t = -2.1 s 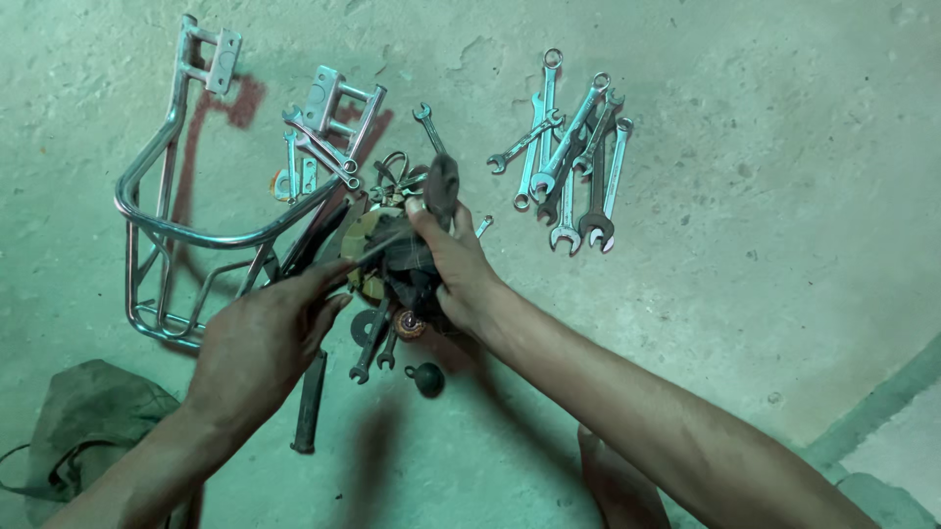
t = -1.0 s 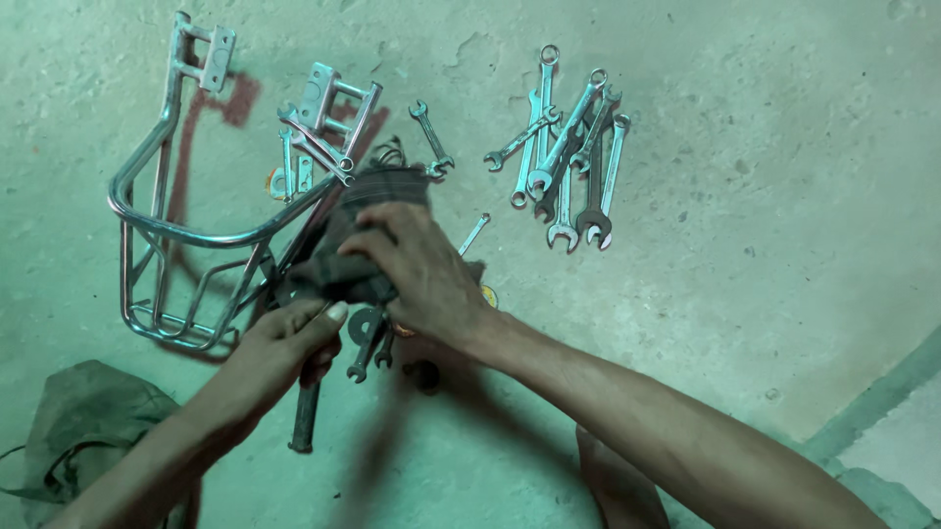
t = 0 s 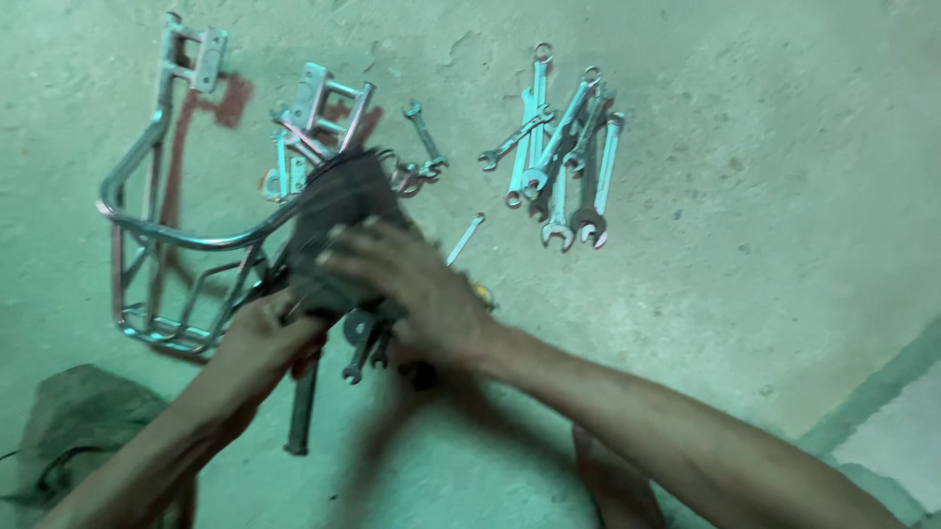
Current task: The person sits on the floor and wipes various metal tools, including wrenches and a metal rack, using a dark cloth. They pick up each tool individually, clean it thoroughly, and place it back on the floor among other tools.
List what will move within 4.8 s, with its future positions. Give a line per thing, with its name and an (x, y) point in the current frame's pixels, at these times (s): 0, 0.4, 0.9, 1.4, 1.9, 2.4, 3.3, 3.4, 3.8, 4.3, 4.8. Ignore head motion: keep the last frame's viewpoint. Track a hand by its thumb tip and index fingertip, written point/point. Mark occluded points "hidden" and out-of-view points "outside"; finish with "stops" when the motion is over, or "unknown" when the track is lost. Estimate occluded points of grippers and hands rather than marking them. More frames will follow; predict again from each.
dark plaid cloth: (341, 232) (328, 241) (317, 240) (340, 214) (368, 199) (392, 197) (344, 214) (381, 204) (366, 197) (373, 210) (355, 220)
long chrome ring spanner: (332, 267) (318, 268) (317, 259) (327, 255) (335, 249) (360, 253) (332, 265) (355, 260) (339, 250) (352, 262) (343, 264)
left hand: (338, 312)/(328, 329) (308, 310)/(321, 322) (308, 304)/(308, 333) (324, 308)/(324, 324) (328, 306)/(344, 295) (350, 319)/(361, 312) (323, 314)/(316, 337) (343, 325)/(351, 326) (333, 304)/(349, 290) (339, 321)/(330, 349) (347, 315)/(330, 342)
right hand: (410, 310)/(334, 259) (385, 319)/(331, 260) (361, 324)/(321, 264) (388, 283)/(334, 224) (393, 277)/(357, 201) (407, 262)/(371, 192) (401, 289)/(336, 227) (407, 260)/(359, 201) (370, 275)/(344, 198) (402, 279)/(352, 214) (401, 294)/(338, 228)

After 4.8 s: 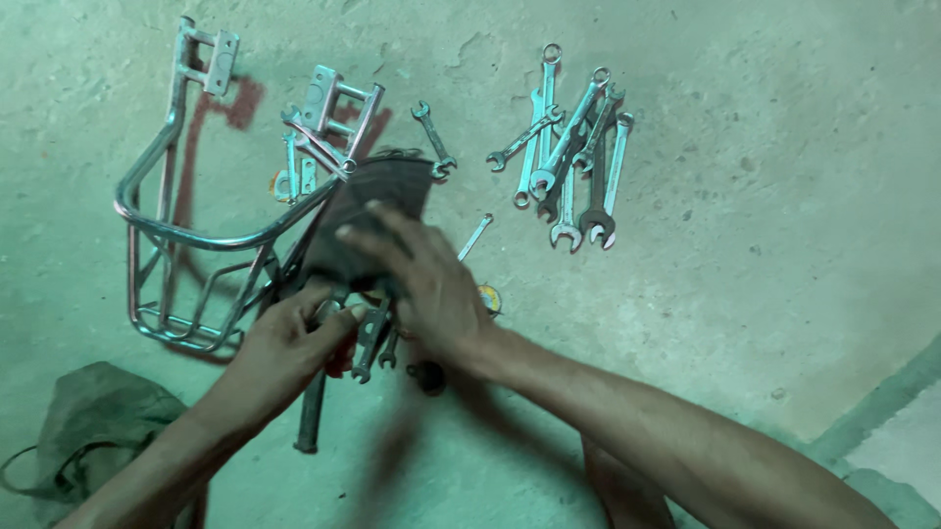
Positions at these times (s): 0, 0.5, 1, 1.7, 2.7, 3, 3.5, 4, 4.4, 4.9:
dark plaid cloth: (368, 220) (415, 199) (417, 217) (394, 229) (389, 207) (387, 207) (395, 210) (398, 200) (404, 223) (377, 212)
long chrome ring spanner: (356, 264) (375, 248) (347, 236) (397, 229) (402, 197) (401, 202) (399, 207) (349, 204) (354, 209) (368, 261)
left hand: (359, 314)/(343, 341) (372, 319)/(388, 291) (347, 338)/(358, 290) (363, 327)/(368, 316) (324, 299)/(348, 322) (326, 299)/(338, 332) (329, 269)/(354, 292) (336, 262)/(330, 249) (336, 284)/(332, 262) (365, 312)/(356, 306)
right hand: (413, 294)/(351, 228) (425, 190)/(408, 194) (449, 198)/(398, 212) (397, 206)/(388, 220) (399, 185)/(394, 184) (400, 188)/(390, 195) (400, 195)/(392, 191) (412, 187)/(392, 164) (443, 190)/(383, 193) (396, 197)/(374, 188)

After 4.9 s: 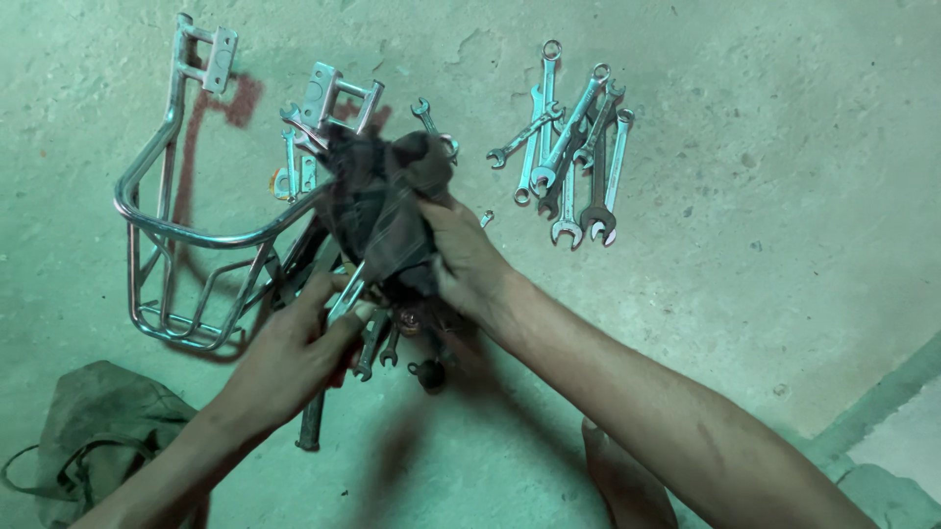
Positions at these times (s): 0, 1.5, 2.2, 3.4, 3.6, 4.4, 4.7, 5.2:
dark plaid cloth: (382, 209) (344, 262) (344, 263) (397, 291) (452, 217) (336, 271) (412, 197) (346, 274)
long chrome ring spanner: (372, 257) (353, 292) (379, 216) (391, 286) (332, 213) (338, 288) (376, 268) (356, 281)
left hand: (370, 309)/(360, 302) (336, 324)/(350, 389) (331, 283)/(348, 345) (335, 306)/(330, 255) (291, 263)/(300, 259) (325, 343)/(322, 342) (346, 336)/(354, 329) (335, 344)/(342, 335)
right hand: (401, 194)/(379, 185) (379, 252)/(385, 211) (360, 266)/(362, 225) (450, 274)/(416, 286) (476, 210)/(435, 203) (387, 322)/(339, 266) (412, 230)/(393, 186) (398, 297)/(355, 271)

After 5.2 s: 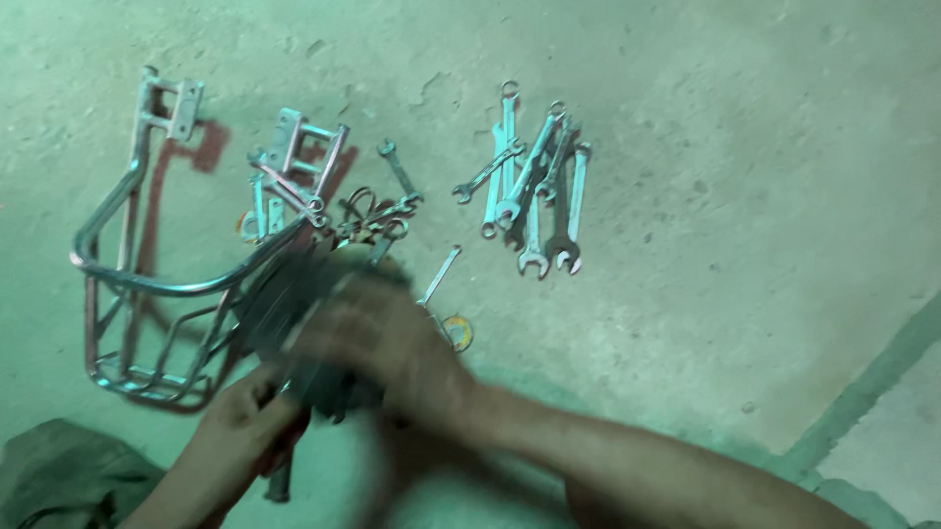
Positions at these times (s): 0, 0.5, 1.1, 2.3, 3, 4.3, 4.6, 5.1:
dark plaid cloth: (312, 326) (343, 307) (350, 295) (400, 253) (343, 313) (184, 350) (64, 346) outside
long chrome ring spanner: (326, 326) (342, 337) (350, 324) (353, 305) (332, 323) (211, 338) (138, 352) (124, 398)
left hand: (306, 394)/(314, 382) (315, 398)/(322, 372) (327, 388)/(334, 359) (315, 386)/(319, 365) (309, 382)/(313, 365) (202, 438)/(215, 443) (138, 523)/(162, 446) outside
right hand: (366, 345)/(321, 324) (383, 320)/(343, 302) (384, 322)/(350, 291) (426, 305)/(389, 248) (379, 314)/(328, 300) (266, 363)/(141, 341) (178, 430)/outside (192, 513)/outside

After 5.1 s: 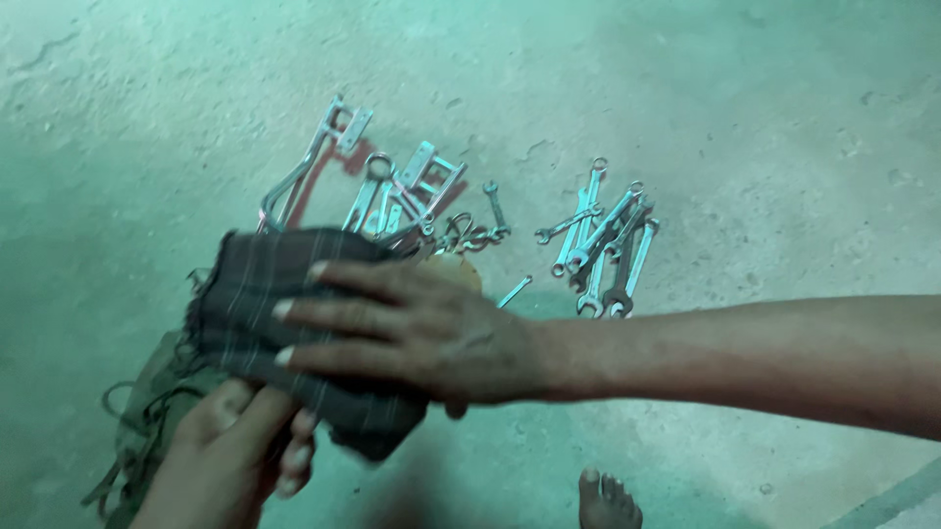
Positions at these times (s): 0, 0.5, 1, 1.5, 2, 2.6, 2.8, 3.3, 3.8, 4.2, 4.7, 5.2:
dark plaid cloth: (306, 331) (354, 291) (446, 259) (465, 252) (453, 278) (490, 217) (418, 319) (537, 218) (560, 202) (445, 276) (456, 296) (459, 304)
long chrome ring spanner: (324, 301) (359, 274) (431, 279) (436, 311) (425, 316) (440, 297) (416, 291) (476, 279) (480, 263) (467, 303) (452, 293) (471, 298)
left hand: (290, 381)/(299, 397) (299, 302)/(339, 334) (388, 313)/(426, 344) (387, 363)/(428, 354) (411, 375)/(415, 376) (361, 307)/(439, 346) (324, 311)/(393, 363) (452, 343)/(435, 324) (417, 335)/(451, 356) (463, 345)/(466, 362) (431, 321)/(466, 352) (461, 346)/(478, 358)
right hand: (371, 361)/(304, 350) (410, 324)/(328, 293) (499, 305)/(432, 253) (486, 303)/(442, 250) (483, 306)/(443, 270) (484, 262)/(468, 213) (448, 380)/(414, 339) (549, 209)/(509, 206) (585, 191)/(544, 199) (490, 308)/(467, 250) (518, 332)/(461, 294) (511, 358)/(462, 287)

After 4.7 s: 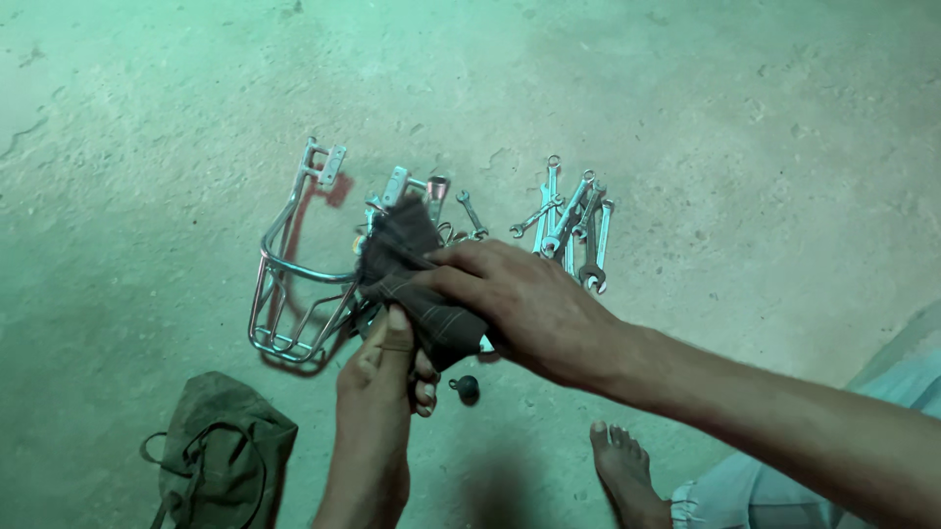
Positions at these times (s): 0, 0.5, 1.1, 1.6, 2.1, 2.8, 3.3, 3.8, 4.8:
dark plaid cloth: (416, 282) (421, 289) (464, 207) (446, 270) (444, 262) (473, 217) (490, 191) (503, 229) (494, 211)
long chrome ring spanner: (412, 279) (429, 281) (435, 272) (437, 292) (448, 282) (462, 268) (462, 268) (449, 283) (473, 262)
left hand: (397, 304)/(435, 330) (428, 321)/(447, 334) (384, 301)/(432, 304) (383, 319)/(430, 322) (314, 297)/(406, 291) (437, 316)/(447, 338) (456, 332)/(435, 324) (411, 346)/(404, 358) (436, 340)/(457, 381)
right hand: (477, 304)/(420, 278) (476, 329)/(420, 272) (493, 244)/(453, 178) (472, 307)/(424, 247) (461, 282)/(441, 247) (490, 194)/(471, 198) (501, 162)/(486, 172) (507, 194)/(498, 213) (499, 185)/(489, 167)

